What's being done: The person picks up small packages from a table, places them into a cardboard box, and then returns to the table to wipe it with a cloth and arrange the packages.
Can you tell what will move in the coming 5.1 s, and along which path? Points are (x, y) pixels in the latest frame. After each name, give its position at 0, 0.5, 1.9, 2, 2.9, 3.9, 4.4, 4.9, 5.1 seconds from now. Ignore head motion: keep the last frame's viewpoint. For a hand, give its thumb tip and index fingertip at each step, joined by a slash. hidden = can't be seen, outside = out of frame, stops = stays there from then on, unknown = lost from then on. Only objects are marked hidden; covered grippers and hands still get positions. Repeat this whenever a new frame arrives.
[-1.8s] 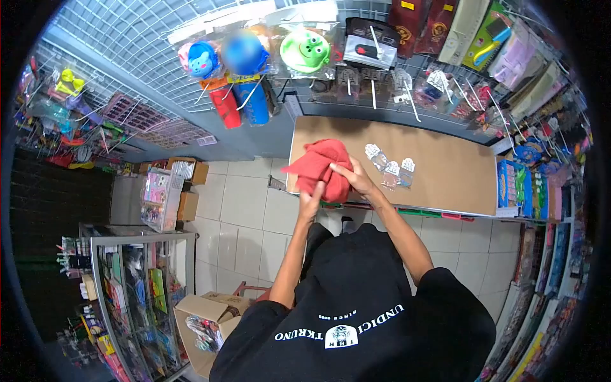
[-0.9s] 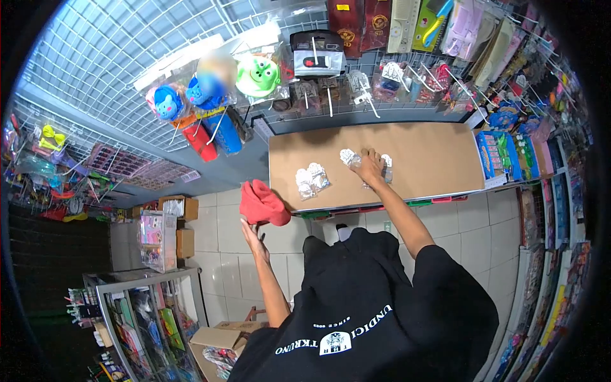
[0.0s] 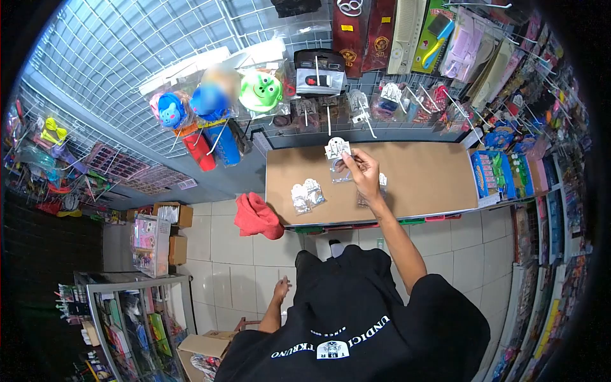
small clear packet with white header: (339, 159) (332, 150) (329, 110) stops
small clear packet with bluish contents: (383, 181) (383, 181) (383, 181) (378, 186) (377, 184) (325, 156) (328, 148) stops
left hand: (285, 274)/(289, 280) (287, 280)/(291, 285) (295, 275)/(295, 279) (293, 269)/(293, 273) (294, 285)/(294, 288) (292, 276)/(292, 278) (297, 284)/(296, 288) stops
right hand: (344, 156)/(339, 156) (339, 145)/(334, 144) (380, 197)/(393, 184) (379, 195)/(392, 185) (379, 179)/(390, 174) (328, 150)/(329, 146) (330, 144)/(329, 144) stops

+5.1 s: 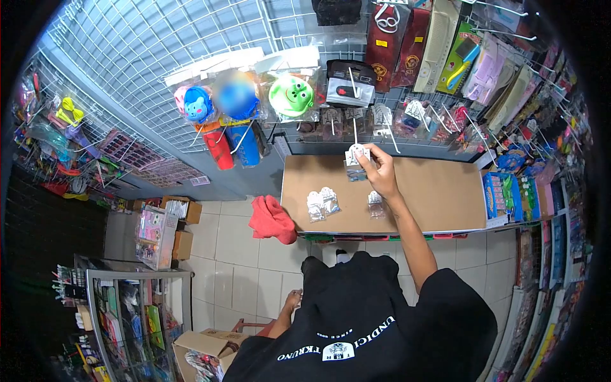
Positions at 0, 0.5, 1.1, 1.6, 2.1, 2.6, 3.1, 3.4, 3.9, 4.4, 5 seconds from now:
small clear packet with bluish contents: (356, 162) (357, 158) (355, 122) (355, 122) (355, 122) (355, 122) (355, 122) (355, 122) (355, 122) (355, 122) hidden
small clear packet with pinkish contents: (376, 204) (376, 204) (376, 204) (376, 204) (374, 203) (373, 204) (364, 194) (362, 179) (355, 165) (352, 165) (355, 130)
left hand: (303, 289)/(302, 290) (304, 288)/(302, 291) (303, 286)/(302, 288) (305, 291)/(306, 293) (303, 282)/(302, 284) (307, 292)/(307, 294) (300, 285)/(299, 288) (292, 277)/(290, 280) (292, 266)/(290, 269) (290, 279)/(288, 282) (285, 278)/(284, 281)
right hand: (358, 155)/(355, 154) (358, 149)/(356, 150) (361, 129)/(365, 124) (382, 198)/(387, 197) (378, 204)/(386, 195) (373, 201)/(380, 192) (369, 195)/(370, 188) (367, 180)/(373, 163) (361, 162)/(365, 147) (360, 161)/(363, 149) (359, 124)/(365, 123)

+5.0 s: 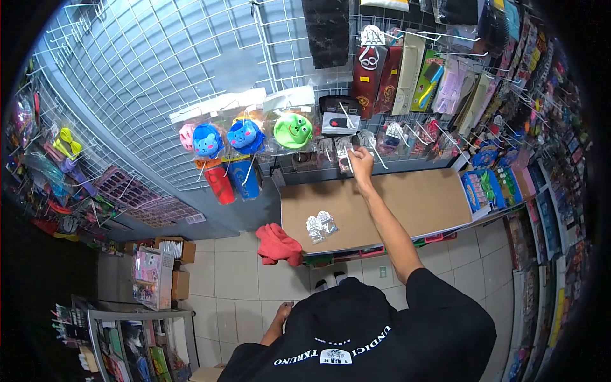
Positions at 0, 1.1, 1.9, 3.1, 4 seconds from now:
small clear packet with white header: (327, 223) (331, 219) (351, 204) (345, 153) (346, 146)
left hand: (294, 301)/(293, 305) (290, 314)/(289, 317) (287, 304)/(287, 307) (280, 312)/(279, 315) (281, 324)/(282, 327)
right hand: (348, 150)/(352, 148) (333, 225)/(339, 218) (355, 204)/(352, 201) (346, 149)/(345, 151) (314, 233)/(324, 220)

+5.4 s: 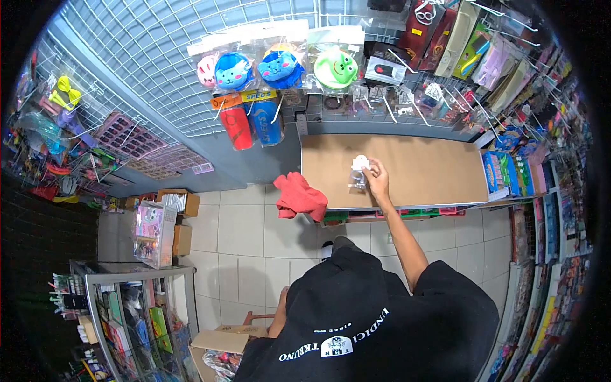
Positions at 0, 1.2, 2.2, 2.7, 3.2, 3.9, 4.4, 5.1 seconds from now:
small clear packet with white header: (359, 172) (385, 122) (382, 102) stops
right hand: (364, 167)/(365, 161) (390, 119)/(393, 110) (330, 177)/(330, 167) (281, 203)/(281, 195) (284, 190)/(283, 185) (234, 364)/(231, 363) (222, 346)/(222, 345) (209, 345)/(215, 347)

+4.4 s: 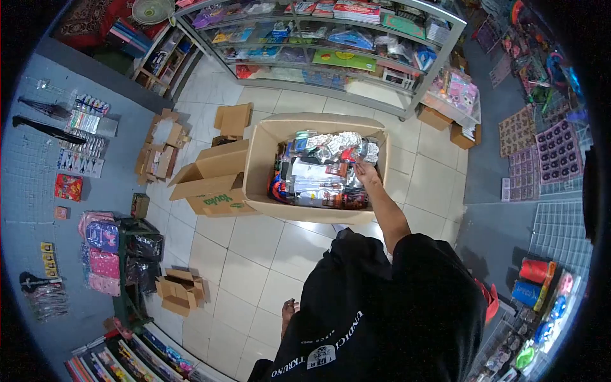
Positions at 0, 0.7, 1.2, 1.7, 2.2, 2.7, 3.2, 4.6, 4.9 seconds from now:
small clear accessory packet: hidden hidden (365, 169) (360, 169) (334, 207) (341, 225) (354, 232) (445, 356) (452, 363)
small clear packet with blue trinkets: hidden hidden hidden hidden hidden (333, 227) (344, 235) (453, 358) (460, 362)
small clear packet with gold trinkets: hidden hidden hidden hidden hidden hidden (336, 217) (450, 336) (456, 340)
small clear packet with silver trinkets: hidden hidden hidden hidden hidden (323, 212) (329, 213) (450, 329) (456, 334)
left hand: (292, 300)/(295, 300) (297, 294)/(298, 292) (289, 286)/(289, 286) (277, 240)/(279, 239) (320, 206)/(325, 200) (325, 223)/(324, 213) (334, 227)/(334, 219) (446, 342)/(450, 335) (454, 344)/(457, 338)
right hand: (359, 158)/(358, 157) (365, 144)/(361, 150) (361, 167)/(360, 168) (361, 173)/(357, 170) (338, 209)/(337, 203) (342, 227)/(347, 218) (356, 236)/(355, 229) (439, 354)/(440, 352) (448, 361)/(449, 359)

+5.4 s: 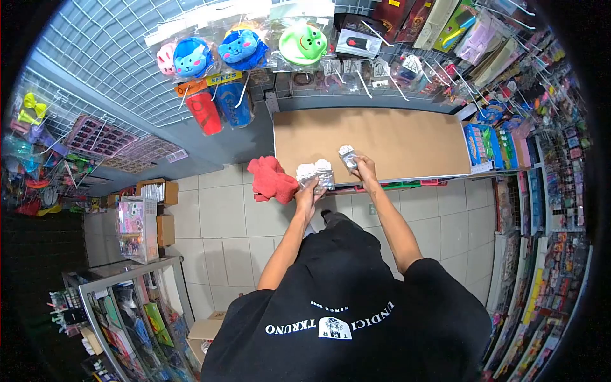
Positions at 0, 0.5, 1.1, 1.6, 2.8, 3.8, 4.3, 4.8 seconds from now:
red cloth: (272, 180) (272, 180) (272, 180) (272, 180) (397, 175) (371, 167) (391, 182) (389, 183)
small clear accessory packet: (348, 158) (353, 154) (370, 147) (371, 144) (371, 144) (371, 144) (377, 147) (379, 149)
small clear packet with blue trinkets: (325, 174) (341, 157) (349, 150) stops
small clear packet with gold trinkets: (310, 176) (319, 166) (327, 163) (330, 159) stops
small clear packet with silver trinkets: (304, 177) (311, 168) (309, 163) stops
left hand: (319, 179)/(315, 176) (322, 168)/(320, 164) (313, 165)/(309, 166) (321, 173)/(305, 156) (358, 166)/(360, 154) (354, 160)/(362, 149) (355, 158)/(363, 146) (365, 152)/(371, 143)
right hand: (354, 157)/(354, 158) (342, 166)/(342, 165) (366, 158)/(370, 151) (335, 169)/(337, 157) (412, 154)/(406, 152) (369, 150)/(375, 145) (389, 168)/(394, 161) (389, 170)/(396, 163)

